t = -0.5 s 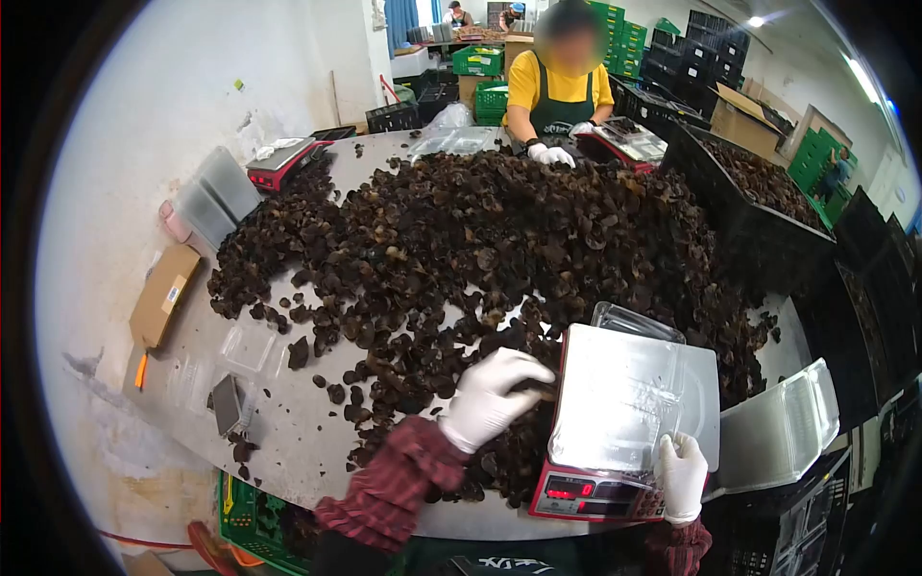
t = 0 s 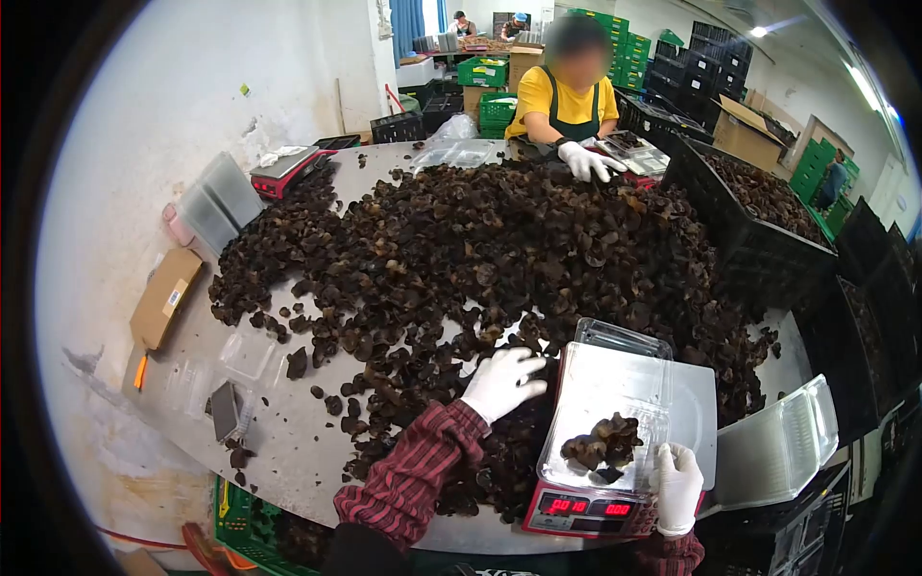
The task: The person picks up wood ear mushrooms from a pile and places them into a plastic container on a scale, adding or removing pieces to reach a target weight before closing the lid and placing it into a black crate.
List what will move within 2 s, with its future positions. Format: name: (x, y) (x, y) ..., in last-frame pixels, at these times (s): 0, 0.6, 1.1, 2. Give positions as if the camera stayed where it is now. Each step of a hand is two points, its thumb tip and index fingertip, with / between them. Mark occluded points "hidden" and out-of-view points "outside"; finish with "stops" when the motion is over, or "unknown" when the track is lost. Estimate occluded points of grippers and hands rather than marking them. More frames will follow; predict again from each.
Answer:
handful of wood ear mushrooms: hidden (477, 366) (623, 431) (608, 435)
left hand: (543, 387)/(539, 363) (488, 381)/(491, 364) (617, 464)/(654, 425) (416, 383)/(427, 366)
right hand: (660, 452)/(659, 451) (687, 449)/(697, 434) (659, 451)/(671, 435) (688, 448)/(689, 441)

